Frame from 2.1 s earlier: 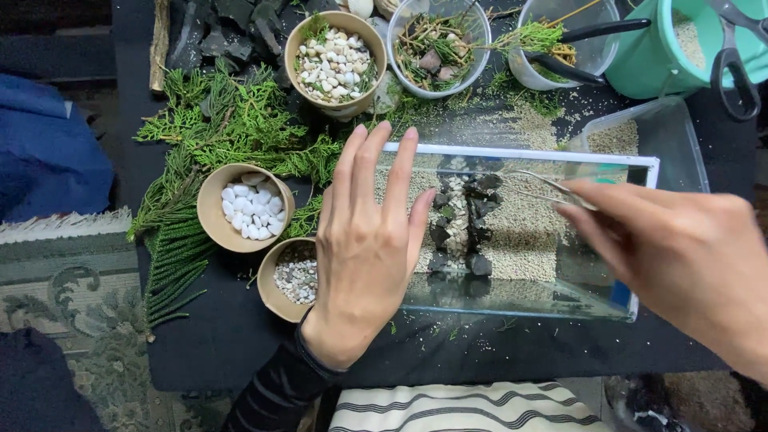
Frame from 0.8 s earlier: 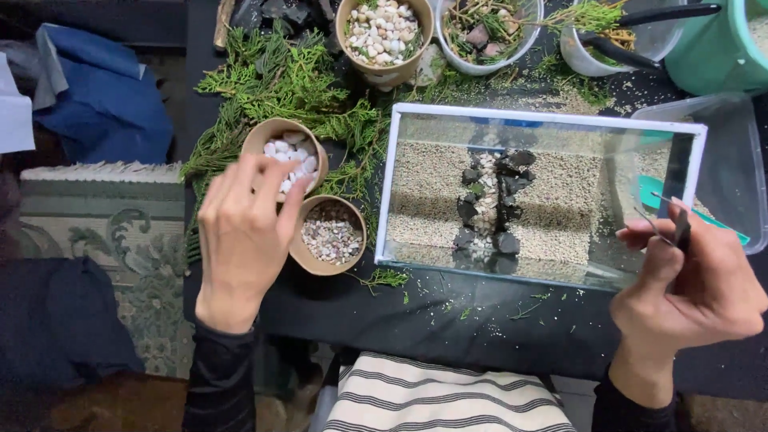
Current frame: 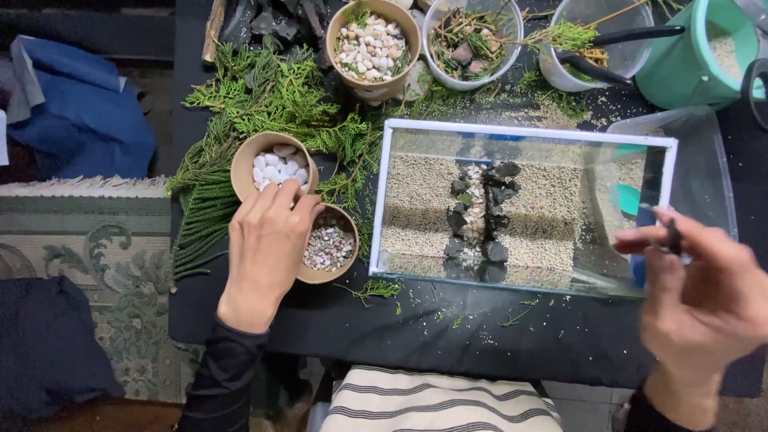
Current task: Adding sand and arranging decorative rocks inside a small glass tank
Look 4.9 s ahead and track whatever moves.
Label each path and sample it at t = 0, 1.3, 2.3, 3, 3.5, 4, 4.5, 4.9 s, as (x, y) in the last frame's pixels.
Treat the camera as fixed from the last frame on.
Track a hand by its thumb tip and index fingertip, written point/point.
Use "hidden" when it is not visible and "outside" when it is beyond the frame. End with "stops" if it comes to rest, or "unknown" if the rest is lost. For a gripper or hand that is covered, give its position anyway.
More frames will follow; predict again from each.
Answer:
metal tweezers: (667, 233) (392, 40) (398, 38) (394, 53) (391, 51) (592, 112) (504, 166) (494, 168)
small white pebble: hidden hidden hidden hidden (375, 56) (526, 106) hidden hidden
left hand: (318, 206)/(311, 199) (348, 89)/(335, 78) (378, 106)/(367, 102) (370, 96)/(358, 84) (377, 99)/(366, 91) (444, 125)/(424, 119) (447, 118)/(422, 124) (447, 117)/(417, 125)
right hand: (656, 243)/(670, 216) (407, 44)/(418, 49) (410, 41)/(414, 37) (414, 41)/(417, 54) (416, 37)/(420, 54) (569, 123)/(562, 97) (537, 186)/(531, 181) (507, 188)/(512, 188)

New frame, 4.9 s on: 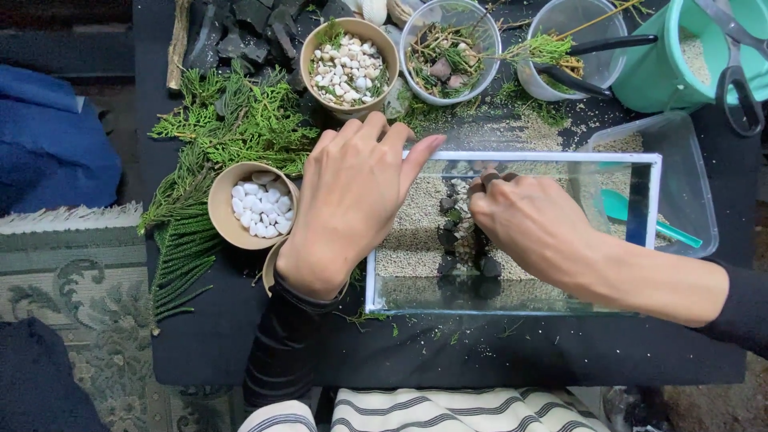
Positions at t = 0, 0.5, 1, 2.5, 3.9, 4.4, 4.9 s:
metal tweezers: (482, 182) (483, 182) (480, 182) (481, 182) outside (365, 39) (361, 43)
left hand: (437, 145)/(405, 150) (436, 143)/(405, 149) (437, 144)/(405, 151) (437, 143)/(405, 148) (503, 188)/(469, 141) (499, 201)/(463, 144) (499, 201)/(463, 146)
right hand: (497, 203)/(502, 202) (504, 209)/(497, 188) (500, 202)/(493, 193) (499, 201)/(494, 190) (493, 14)/(517, 20) (392, 37)/(400, 55) (376, 34)/(387, 54)

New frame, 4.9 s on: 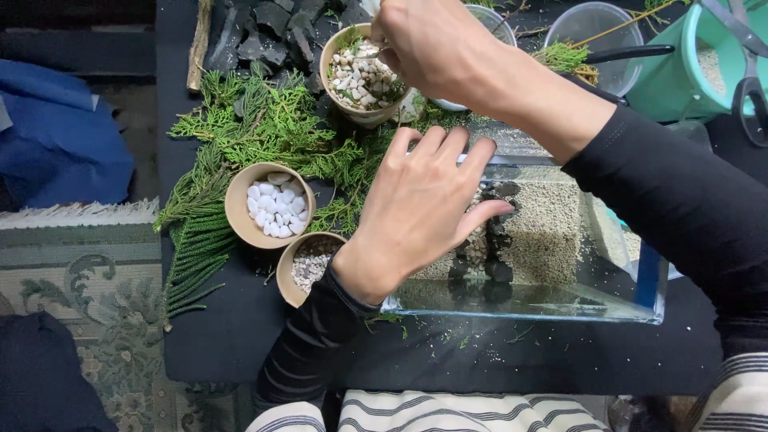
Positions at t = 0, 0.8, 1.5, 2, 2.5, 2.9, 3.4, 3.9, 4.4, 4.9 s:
metal tweezers: (378, 49) (376, 50) (619, 125) (513, 226) (504, 207) (507, 205) (504, 193) (506, 190) (512, 185) (517, 183)
small white pebble: hidden (357, 57) (544, 127) (479, 228) hidden hidden hidden hidden hidden hidden
left hand: (512, 206)/(478, 152) (513, 205)/(478, 153) (500, 192)/(479, 146) (503, 190)/(477, 148) (504, 195)/(476, 149) (505, 196)/(476, 148) (507, 197)/(475, 148) (505, 198)/(477, 146) (504, 182)/(477, 151) (508, 180)/(476, 153)
right hand: (394, 41)/(403, 61) (394, 41)/(400, 56) (629, 161)/(608, 109) (520, 235)/(529, 235) (512, 226)/(525, 229) (521, 220)/(519, 219) (529, 222)/(526, 232) (523, 214)/(528, 226) (534, 213)/(522, 215) (533, 213)/(528, 219)

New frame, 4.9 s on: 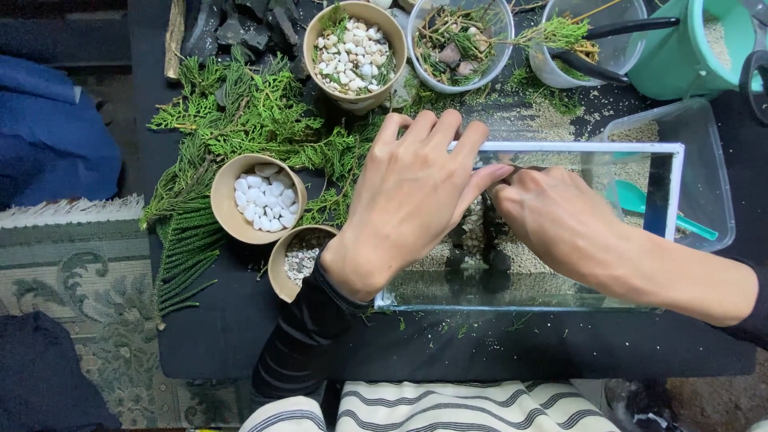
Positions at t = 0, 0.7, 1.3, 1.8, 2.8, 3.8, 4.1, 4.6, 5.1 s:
metal tweezers: (514, 169) (511, 173) (511, 172) (512, 171) outside (367, 42) (365, 42) (391, 11) (632, 160)
small white pebble: hidden hidden hidden hidden hidden hidden (348, 55) (368, 17) (569, 159)
right hand: (531, 200)/(526, 207) (522, 200)/(526, 213) (519, 197)/(519, 213) (516, 201)/(517, 206) (456, 7)/(445, 1) (382, 20)/(396, 34) (391, 21)/(369, 21) (398, 10)/(406, 22) (649, 195)/(610, 150)

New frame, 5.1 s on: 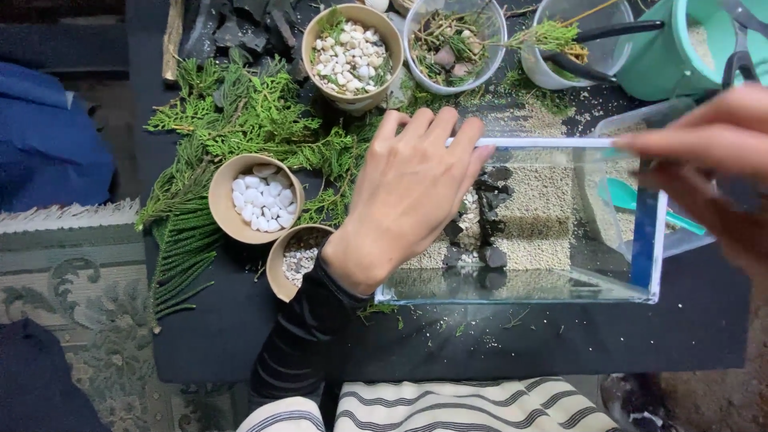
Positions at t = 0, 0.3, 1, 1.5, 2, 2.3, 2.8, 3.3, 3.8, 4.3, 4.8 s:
metal tweezers: (624, 154) (511, 214) (497, 192) (493, 191) (492, 191) (505, 200) (463, 13) (372, 20) (364, 17) (477, 18) (527, 218)
small white pebble: (564, 154) (475, 218) hidden hidden hidden hidden hidden hidden hidden hidden hidden
small white pebble: hidden hidden hidden hidden hidden hidden hidden hidden (352, 32) (415, 30) (492, 221)
right hand: (642, 187)/(603, 144) (533, 223)/(522, 213) (544, 216)/(520, 216) (522, 215)/(519, 223) (517, 216)/(518, 226) (557, 227)/(529, 217) (453, 29)/(448, 6) (388, 18)/(386, 20) (376, 13)/(375, 17) (465, 28)/(455, 18) (543, 229)/(526, 216)

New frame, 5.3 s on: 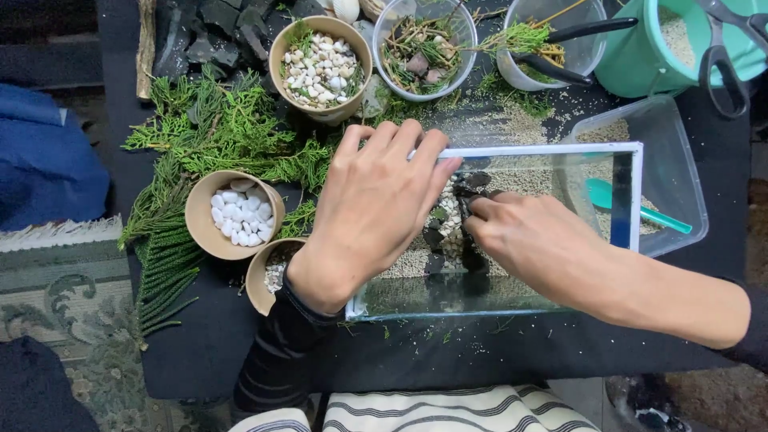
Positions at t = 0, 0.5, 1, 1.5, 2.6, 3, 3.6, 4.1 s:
metal tweezers: (470, 204) (467, 205) (464, 204) (463, 204) (355, 57) (355, 55) (359, 58) (433, 30)
small white pebble: hidden hidden hidden hidden hidden hidden (347, 72) (381, 42)
right hand: (519, 230)/(497, 234) (510, 229)/(493, 232) (500, 229)/(494, 240) (497, 230)/(494, 239) (370, 41)/(380, 48) (361, 33)/(390, 48) (376, 36)/(395, 46) (427, 40)/(438, 29)

